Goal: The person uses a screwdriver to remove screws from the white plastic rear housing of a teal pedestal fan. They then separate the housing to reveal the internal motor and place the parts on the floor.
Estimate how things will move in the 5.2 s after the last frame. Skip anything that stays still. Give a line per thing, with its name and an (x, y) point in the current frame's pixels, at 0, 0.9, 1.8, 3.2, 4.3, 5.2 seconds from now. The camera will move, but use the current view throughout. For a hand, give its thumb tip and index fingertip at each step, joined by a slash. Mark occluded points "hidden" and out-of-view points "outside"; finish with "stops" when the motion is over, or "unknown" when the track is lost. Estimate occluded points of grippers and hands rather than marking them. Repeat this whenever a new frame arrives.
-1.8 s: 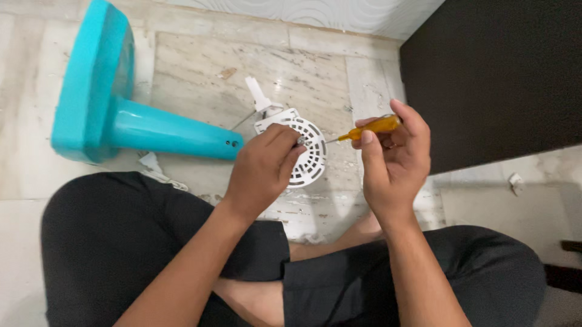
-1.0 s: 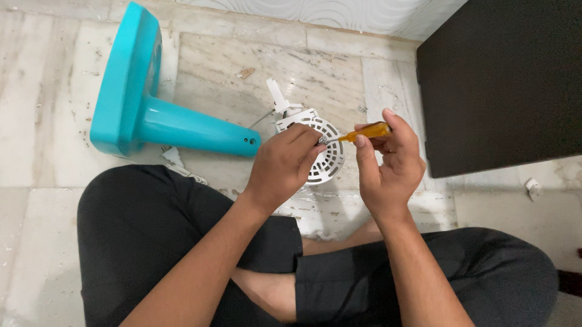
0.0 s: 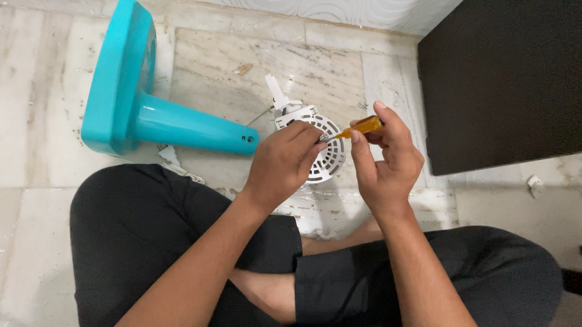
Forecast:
right hand: (353, 131)/(377, 104) (359, 125)/(385, 97) (369, 131)/(371, 111) (371, 136)/(381, 107) (356, 127)/(362, 114) (366, 131)/(371, 116)

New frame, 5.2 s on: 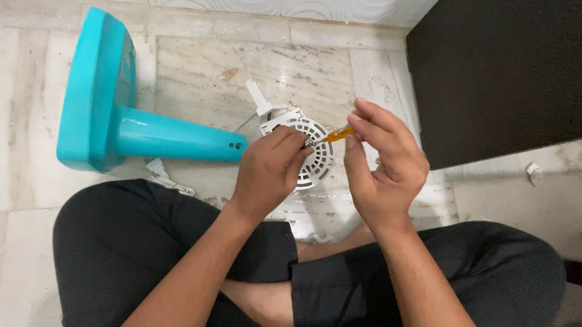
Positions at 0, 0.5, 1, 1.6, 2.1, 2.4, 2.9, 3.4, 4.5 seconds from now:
yellow-handled screwdriver: (341, 134) (337, 130) (343, 133) (345, 125) (358, 124) (355, 128) (352, 128) (355, 124) (346, 125)
left hand: (311, 150)/(307, 142) (310, 150)/(306, 141) (311, 150)/(307, 141) (314, 152)/(309, 136) (315, 159)/(312, 138) (312, 156)/(311, 146) (312, 154)/(310, 144) (310, 150)/(307, 143) (305, 139)/(299, 135)
right hand: (348, 134)/(352, 119) (340, 137)/(348, 121) (352, 132)/(362, 122) (345, 132)/(363, 103) (368, 114)/(389, 100) (367, 116)/(381, 108) (365, 116)/(375, 111) (368, 114)/(379, 104) (361, 118)/(371, 109)

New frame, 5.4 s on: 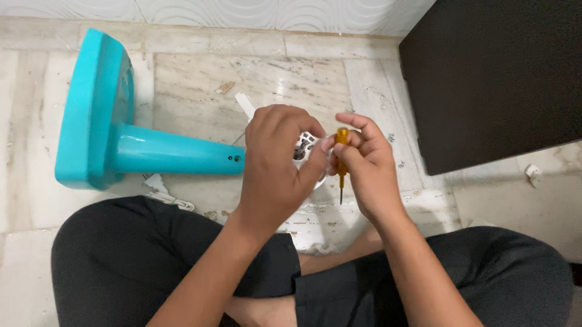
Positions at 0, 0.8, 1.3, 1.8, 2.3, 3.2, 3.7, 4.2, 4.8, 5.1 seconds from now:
yellow-handled screwdriver: (342, 162) (334, 193) (328, 195) (330, 192) (326, 195) (394, 137) (371, 125) (340, 127) (325, 128) (327, 129)
left hand: (328, 140)/(317, 132) (318, 215)/(315, 214) (317, 210)/(316, 211) (306, 212)/(311, 206) (311, 209)/(315, 211) (304, 161)/(294, 129) (315, 166)/(295, 115) (309, 167)/(292, 126) stops
right hand: (339, 145)/(336, 121) (330, 212)/(327, 208) (327, 215)/(325, 210) (329, 213)/(323, 207) (330, 211)/(321, 209) (416, 107)/(419, 113) (358, 125)/(388, 99) (328, 133)/(352, 101) (314, 133)/(333, 108) (317, 134)/(335, 109)

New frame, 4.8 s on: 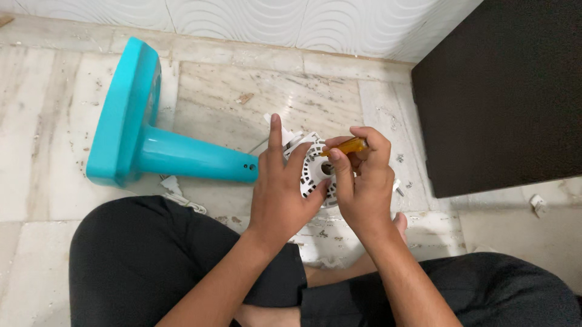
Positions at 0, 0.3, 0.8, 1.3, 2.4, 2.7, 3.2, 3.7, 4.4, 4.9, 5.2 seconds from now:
right hand: (334, 151)/(354, 130) (336, 153)/(356, 132) (335, 154)/(356, 132) (333, 153)/(352, 131) (331, 146)/(339, 115) (329, 147)/(338, 115) (331, 145)/(337, 112) (332, 149)/(343, 124) (334, 146)/(342, 124) (344, 145)/(346, 131) (344, 143)/(346, 128)

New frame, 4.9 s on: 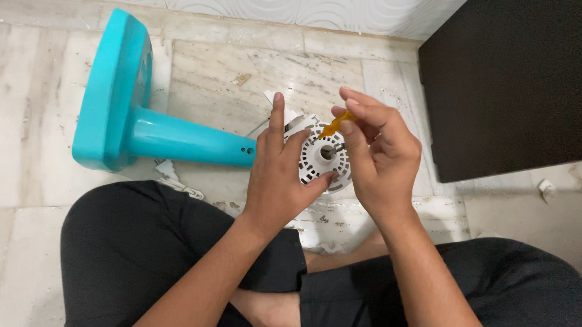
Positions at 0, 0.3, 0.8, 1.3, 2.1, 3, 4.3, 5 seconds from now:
right hand: (344, 123)/(346, 107) (344, 120)/(346, 104) (345, 119)/(349, 105) (347, 124)/(356, 113) (347, 125)/(354, 99) (343, 126)/(349, 106) (345, 126)/(358, 106) (349, 119)/(357, 102)

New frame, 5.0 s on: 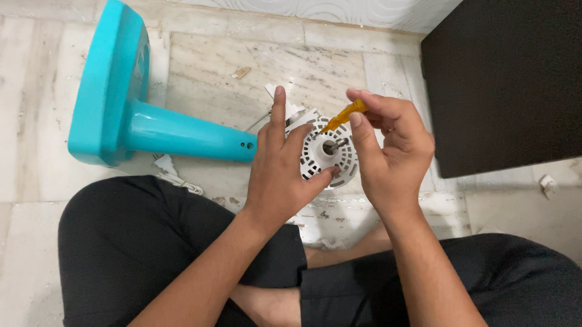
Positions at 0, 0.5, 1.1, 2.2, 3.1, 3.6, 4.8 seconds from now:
left hand: (334, 171)/(311, 125) (334, 171)/(311, 126) (334, 171)/(312, 126) (332, 172)/(311, 124) (334, 172)/(303, 110) (335, 174)/(303, 110) (335, 177)/(313, 126)
right hand: (351, 114)/(359, 96) (354, 113)/(359, 90) (355, 119)/(351, 102) (352, 117)/(358, 106) (353, 117)/(367, 109) (351, 121)/(367, 102) (354, 120)/(359, 96)

